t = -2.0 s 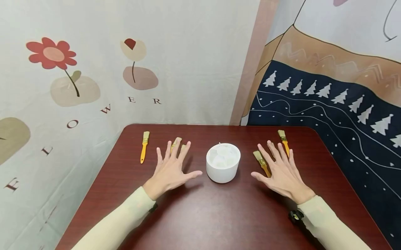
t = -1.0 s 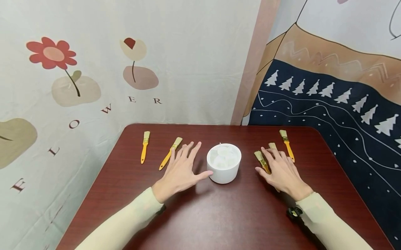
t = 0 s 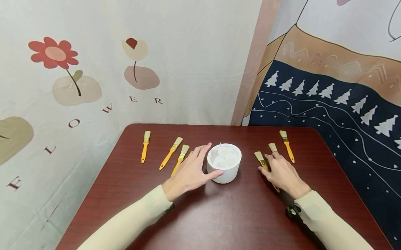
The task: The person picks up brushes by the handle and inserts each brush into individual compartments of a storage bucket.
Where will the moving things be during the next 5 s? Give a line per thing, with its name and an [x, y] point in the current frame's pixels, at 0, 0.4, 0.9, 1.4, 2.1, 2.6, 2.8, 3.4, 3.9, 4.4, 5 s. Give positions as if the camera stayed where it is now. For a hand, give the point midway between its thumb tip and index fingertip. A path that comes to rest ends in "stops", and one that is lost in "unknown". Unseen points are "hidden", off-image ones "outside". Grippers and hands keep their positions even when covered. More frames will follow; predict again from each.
yellow-handled paintbrush: [264, 164] [264, 164] [264, 164] [263, 164] [260, 164] [258, 159] [257, 157] [252, 149] [249, 149] [241, 147] [235, 152]
right hand: [257, 163] [258, 163] [259, 165] [259, 167] [256, 166] [254, 161] [252, 159] [247, 151] [244, 149] [238, 147] [230, 153]

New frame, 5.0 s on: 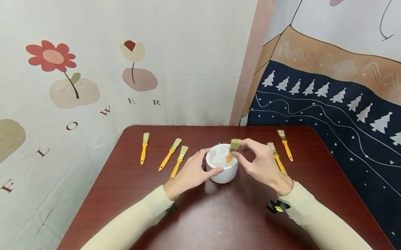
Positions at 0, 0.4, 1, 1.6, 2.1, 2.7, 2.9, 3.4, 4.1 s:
yellow-handled paintbrush: [233, 151] [231, 155] [230, 160] [230, 163] [231, 165] [224, 166] stops
right hand: [229, 153] [227, 158] [226, 163] [226, 166] [228, 165] [240, 160] [244, 159] [251, 157] [257, 154]

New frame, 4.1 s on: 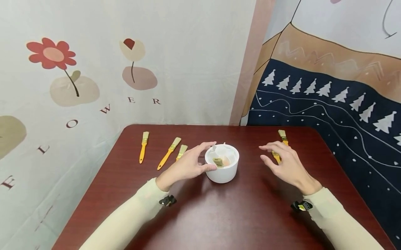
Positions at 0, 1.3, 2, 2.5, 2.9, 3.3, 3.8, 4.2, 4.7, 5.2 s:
yellow-handled paintbrush: [276, 157] [276, 157] [268, 160] [267, 159] [268, 158] [270, 158] [274, 160] [273, 164] [272, 165] [264, 170]
right hand: [256, 154] [270, 151] [271, 155] [271, 156] [271, 155] [272, 154] [272, 152] [269, 153] [265, 151] [259, 149]

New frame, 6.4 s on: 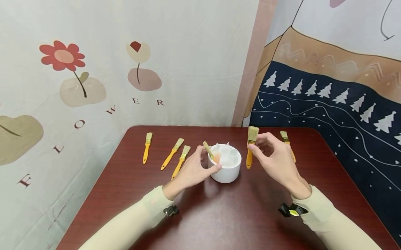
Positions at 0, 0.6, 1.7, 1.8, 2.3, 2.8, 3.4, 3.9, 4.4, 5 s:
yellow-handled paintbrush: [251, 147] [246, 146] [233, 150] [232, 151] [227, 156] [223, 159] [221, 159] [213, 155] stops
right hand: [246, 144] [241, 144] [228, 153] [227, 154] [224, 159] [221, 163] [220, 165] [236, 157] [253, 148] [266, 144]

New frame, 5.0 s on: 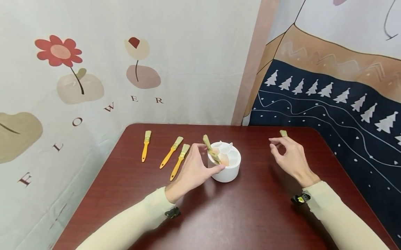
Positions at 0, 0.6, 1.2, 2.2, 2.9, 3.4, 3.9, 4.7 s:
yellow-handled paintbrush: [284, 135] [284, 135] [286, 142] [285, 141] [287, 143] [287, 144] [283, 143] [276, 144]
right hand: [266, 143] [279, 141] [280, 142] [278, 141] [280, 142] [280, 145] [278, 145] [271, 145]

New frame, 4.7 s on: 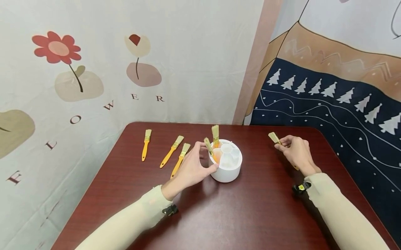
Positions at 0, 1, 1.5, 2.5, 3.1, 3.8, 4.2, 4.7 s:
yellow-handled paintbrush: [281, 147] [271, 150] [262, 149] [251, 147] [241, 148] [233, 153] [228, 158] [224, 162]
right hand: [273, 145] [264, 144] [255, 143] [247, 143] [239, 149] [230, 154] [226, 160] [222, 165]

